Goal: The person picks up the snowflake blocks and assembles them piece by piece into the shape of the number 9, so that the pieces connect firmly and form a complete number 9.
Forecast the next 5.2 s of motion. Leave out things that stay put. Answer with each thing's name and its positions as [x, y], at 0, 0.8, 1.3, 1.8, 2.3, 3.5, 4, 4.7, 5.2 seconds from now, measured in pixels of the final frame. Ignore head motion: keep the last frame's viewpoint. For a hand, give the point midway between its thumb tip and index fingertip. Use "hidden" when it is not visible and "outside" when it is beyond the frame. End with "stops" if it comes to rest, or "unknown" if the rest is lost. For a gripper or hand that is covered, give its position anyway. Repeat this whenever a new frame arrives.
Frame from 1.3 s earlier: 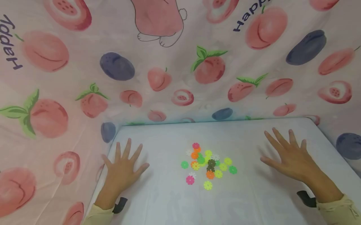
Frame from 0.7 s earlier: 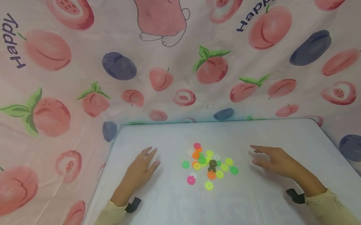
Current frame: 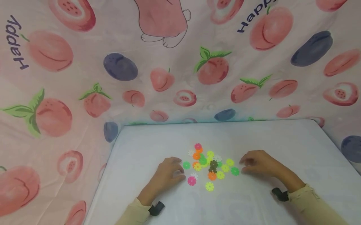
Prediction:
pink snowflake block: [192, 181] [192, 181] [193, 180] [193, 175] [197, 173] [205, 169] [206, 170] [201, 168] [196, 170]
green snowflake block: [235, 171] [235, 171] [234, 170] [234, 170] [223, 166] [211, 166] [210, 168] [207, 167] [200, 168]
left hand: [185, 175] [192, 180] [193, 180] [193, 175] [196, 171] [206, 167] [206, 168] [208, 170] [201, 172]
right hand: [242, 167] [237, 171] [237, 170] [235, 169] [227, 166] [213, 167] [213, 170] [210, 168] [225, 156]

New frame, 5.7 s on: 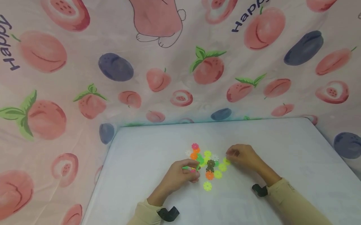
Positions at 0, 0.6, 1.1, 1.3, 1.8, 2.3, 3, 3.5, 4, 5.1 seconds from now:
pink snowflake block: [193, 170] [192, 168] [192, 168] [193, 168] [194, 168] [197, 172] [197, 172] [197, 173] [199, 174] [199, 177]
yellow snowflake block: [226, 161] [226, 161] [225, 161] [223, 161] [213, 160] [211, 162] [209, 166] [208, 166] [209, 166] [202, 162]
right hand: [228, 156] [227, 160] [226, 159] [223, 158] [216, 158] [213, 159] [209, 163] [209, 164] [208, 163] [213, 156]

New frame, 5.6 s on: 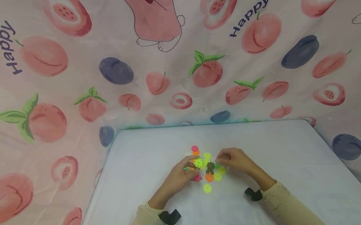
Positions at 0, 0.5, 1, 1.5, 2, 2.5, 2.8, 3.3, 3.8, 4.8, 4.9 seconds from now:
pink snowflake block: [197, 178] [195, 176] [194, 176] [194, 176] [195, 178] [195, 182] [194, 182] [194, 183] [193, 184] [197, 185] [198, 186]
yellow snowflake block: [199, 163] [196, 161] [195, 161] [195, 162] [197, 164] [199, 168] [199, 168] [201, 169] stops
yellow snowflake block: [222, 170] [222, 170] [221, 169] [220, 168] [213, 167] [208, 164] [207, 165] stops
left hand: [200, 163] [198, 161] [196, 162] [197, 163] [198, 164] [199, 167] [198, 167] [200, 170] stops
right hand: [218, 161] [221, 168] [224, 170] [222, 167] [215, 166] [211, 166] [211, 166] [210, 169] [209, 172] [209, 168] [209, 167]

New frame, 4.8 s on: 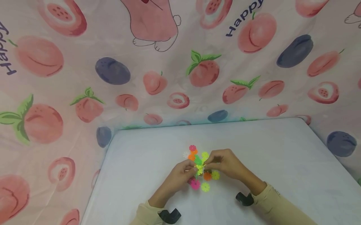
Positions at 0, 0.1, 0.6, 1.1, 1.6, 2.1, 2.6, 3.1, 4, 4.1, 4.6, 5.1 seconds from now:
pink snowflake block: [195, 184] [196, 185] [188, 182] [194, 183] [197, 184] [197, 185] [196, 184] [193, 186] [190, 185] [190, 185] [190, 184] [196, 187]
yellow snowflake block: [203, 166] [203, 166] [195, 167] [196, 167] [195, 166] [195, 166] [195, 164] [195, 166] [196, 168] stops
white snowflake block: [213, 159] [213, 159] [213, 159] [213, 159] [213, 159] [212, 158] [204, 158] [204, 160] stops
right hand: [206, 167] [207, 166] [211, 158] [213, 156] [213, 160] [212, 158] [207, 157] [205, 157] [204, 161] [205, 161] [205, 163] [204, 158]

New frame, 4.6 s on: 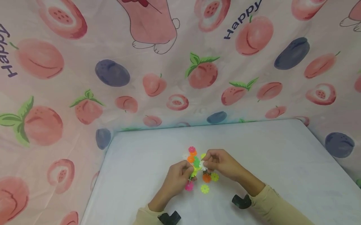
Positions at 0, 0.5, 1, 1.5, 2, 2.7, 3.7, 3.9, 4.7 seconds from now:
pink snowflake block: [189, 186] [195, 188] [199, 192] [201, 191] [205, 189] [206, 186] [201, 192] [201, 193] [198, 195]
green snowflake block: [193, 181] [195, 183] [198, 185] [199, 185] [201, 184] [200, 182] [196, 186] stops
yellow snowflake block: [193, 173] [196, 173] [197, 179] [196, 180] [197, 179] [195, 176] [192, 179] stops
white snowflake block: [202, 165] [202, 163] [201, 165] [197, 165] [195, 164] [193, 162] [193, 166] stops
green snowflake block: [213, 166] [213, 166] [213, 166] [213, 166] [213, 166] [212, 164] [210, 163] [208, 163] [203, 163]
left hand: [195, 170] [197, 168] [201, 170] [199, 165] [198, 165] [196, 162] [192, 165] [193, 167] [193, 168]
right hand: [204, 164] [203, 159] [201, 161] [205, 160] [210, 159] [212, 164] [212, 163] [210, 163] [206, 163]

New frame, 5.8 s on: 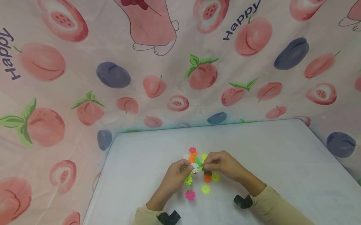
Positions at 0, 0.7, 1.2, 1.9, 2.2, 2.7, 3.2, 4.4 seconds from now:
pink snowflake block: [191, 195] [200, 197] [206, 196] [210, 187] [209, 183] [208, 183] [206, 186] [197, 197]
green snowflake block: [190, 187] [197, 190] [201, 190] [203, 183] [202, 181] [200, 180] [199, 182] [193, 189]
yellow snowflake block: [188, 181] [193, 183] [196, 183] [197, 179] [195, 178] [194, 177] [193, 178] [190, 182]
yellow snowflake block: hidden hidden [197, 176] [194, 173] [192, 171] [191, 171] [191, 172] [191, 176]
green snowflake block: [201, 166] [202, 165] [202, 164] [192, 161] [190, 159] [188, 159] [188, 160] hidden
yellow snowflake block: [215, 178] [215, 178] [215, 178] [215, 178] [215, 178] [215, 177] [215, 175] [208, 163]
right hand: [204, 168] [204, 166] [205, 163] [212, 171] [214, 176] [216, 178] [216, 175] [210, 162]

